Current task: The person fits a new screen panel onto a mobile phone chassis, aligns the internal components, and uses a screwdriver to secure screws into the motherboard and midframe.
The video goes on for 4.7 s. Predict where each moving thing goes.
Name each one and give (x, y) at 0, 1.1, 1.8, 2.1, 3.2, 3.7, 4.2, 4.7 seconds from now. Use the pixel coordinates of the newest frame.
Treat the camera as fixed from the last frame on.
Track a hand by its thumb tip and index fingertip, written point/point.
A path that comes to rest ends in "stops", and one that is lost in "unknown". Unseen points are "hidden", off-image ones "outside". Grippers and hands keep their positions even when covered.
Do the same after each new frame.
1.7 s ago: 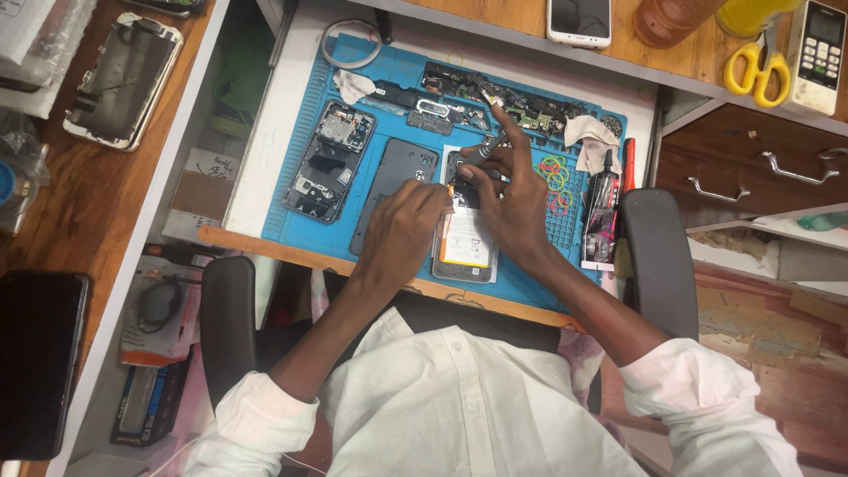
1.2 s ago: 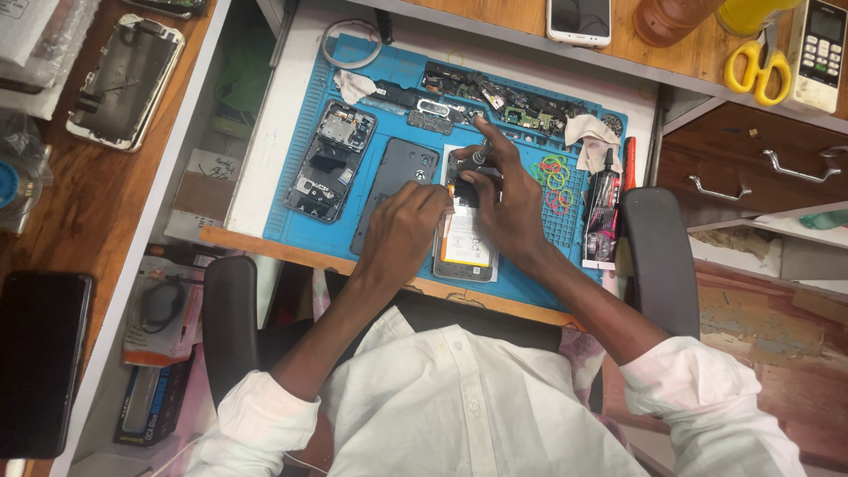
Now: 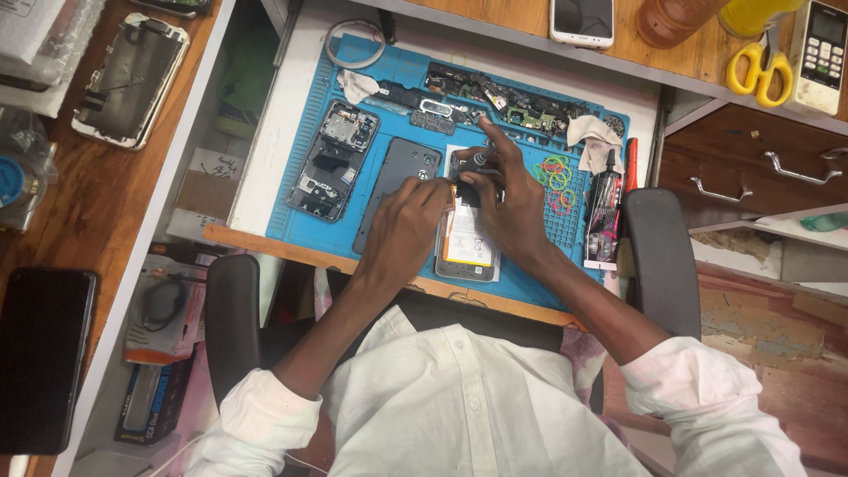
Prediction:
grey precision screwdriver: (477, 160) (466, 163) (457, 155) (463, 155) (462, 157) (464, 157) (462, 158) (470, 152)
right hand: (469, 173)/(485, 120) (475, 175)/(460, 127) (463, 167)/(443, 123) (468, 163)/(448, 123) (473, 162)/(449, 120) (473, 165)/(454, 117) (466, 171)/(451, 121) (468, 170)/(475, 105)

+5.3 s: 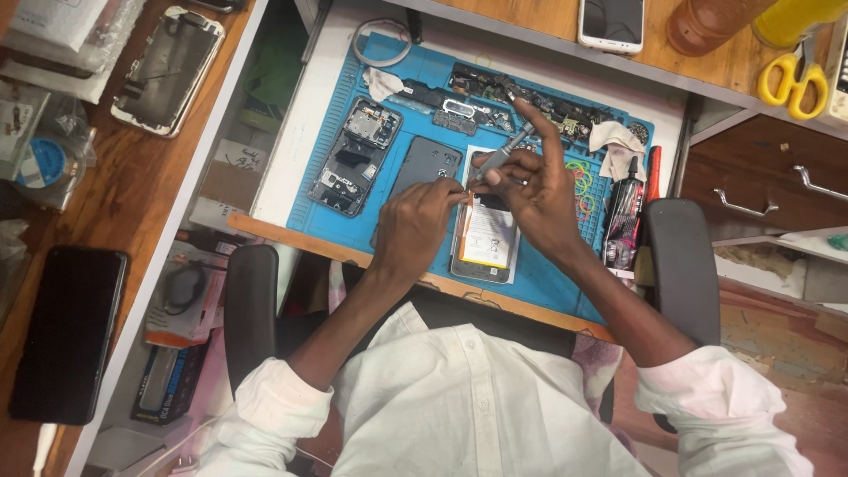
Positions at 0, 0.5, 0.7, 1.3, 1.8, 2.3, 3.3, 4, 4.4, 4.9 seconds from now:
grey precision screwdriver: (500, 156) (498, 157) (500, 155) (502, 157) (503, 158) (504, 157) (511, 129) (498, 134) (489, 133) (486, 133)
left hand: (463, 198)/(453, 191) (464, 196)/(454, 193) (461, 194)/(455, 192) (463, 195)/(456, 191) (463, 196)/(455, 194) (464, 196)/(453, 195) (475, 223)/(469, 217) (475, 222)/(469, 215) (478, 223)/(463, 218) (475, 219)/(462, 216)
right hand: (489, 173)/(520, 104) (488, 172)/(523, 105) (490, 171)/(525, 104) (493, 172)/(531, 104) (492, 173)/(529, 106) (494, 172)/(531, 105) (504, 144)/(537, 85) (494, 148)/(498, 97) (492, 150)/(487, 99) (482, 147)/(474, 100)

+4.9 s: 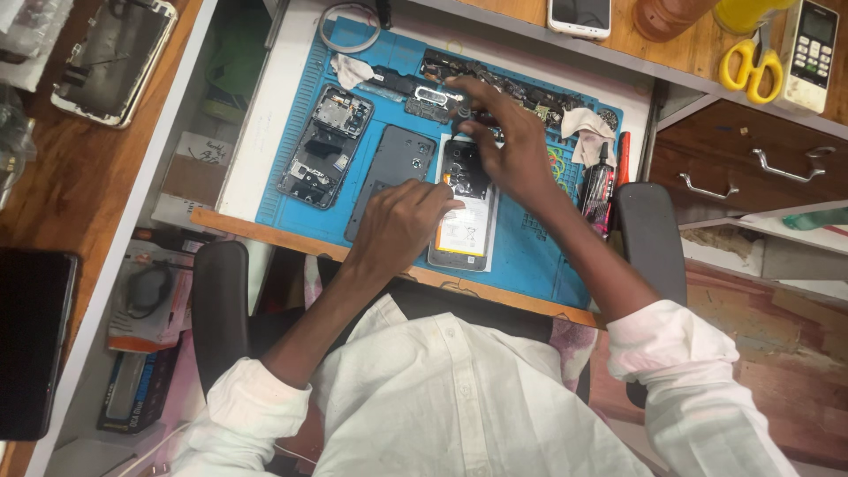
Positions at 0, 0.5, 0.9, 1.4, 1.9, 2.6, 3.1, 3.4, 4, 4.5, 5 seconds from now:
grey precision screwdriver: (462, 117) (452, 119) (457, 118) (454, 118) (459, 121) (476, 132) (468, 145) (475, 139) (518, 113) (514, 114) (506, 116)
left hand: (454, 207)/(440, 203) (461, 218)/(449, 210) (462, 221)/(452, 213) (460, 218)/(450, 208) (447, 199)/(439, 191) (431, 184)/(426, 172) (431, 183)/(427, 172) (431, 183)/(426, 173) (449, 203)/(438, 198) (451, 203)/(440, 193) (452, 205)/(437, 201)
right hand: (459, 132)/(450, 82) (458, 132)/(437, 91) (467, 130)/(444, 85) (460, 134)/(445, 81) (471, 135)/(449, 82) (462, 147)/(502, 76) (455, 163)/(482, 96) (467, 152)/(499, 83) (511, 118)/(546, 59) (505, 120)/(542, 59) (503, 125)/(521, 62)

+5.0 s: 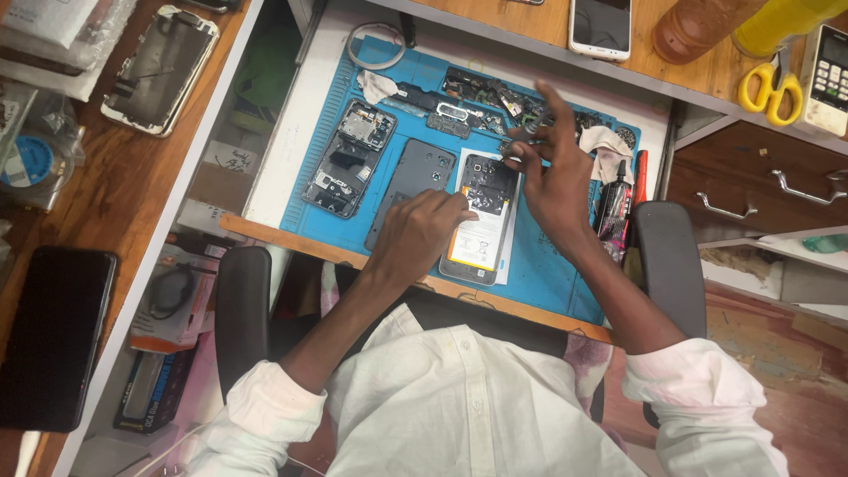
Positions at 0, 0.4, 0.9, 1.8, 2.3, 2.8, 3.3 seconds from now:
grey precision screwdriver: (525, 135) (511, 140) (509, 139) (510, 135) (512, 129) (508, 133) (506, 135)
right hand: (521, 144)/(541, 85) (517, 149)/(511, 100) (510, 147)/(514, 97) (505, 145)/(508, 99) (502, 152)/(510, 98) (506, 147)/(507, 97) (501, 150)/(504, 106)

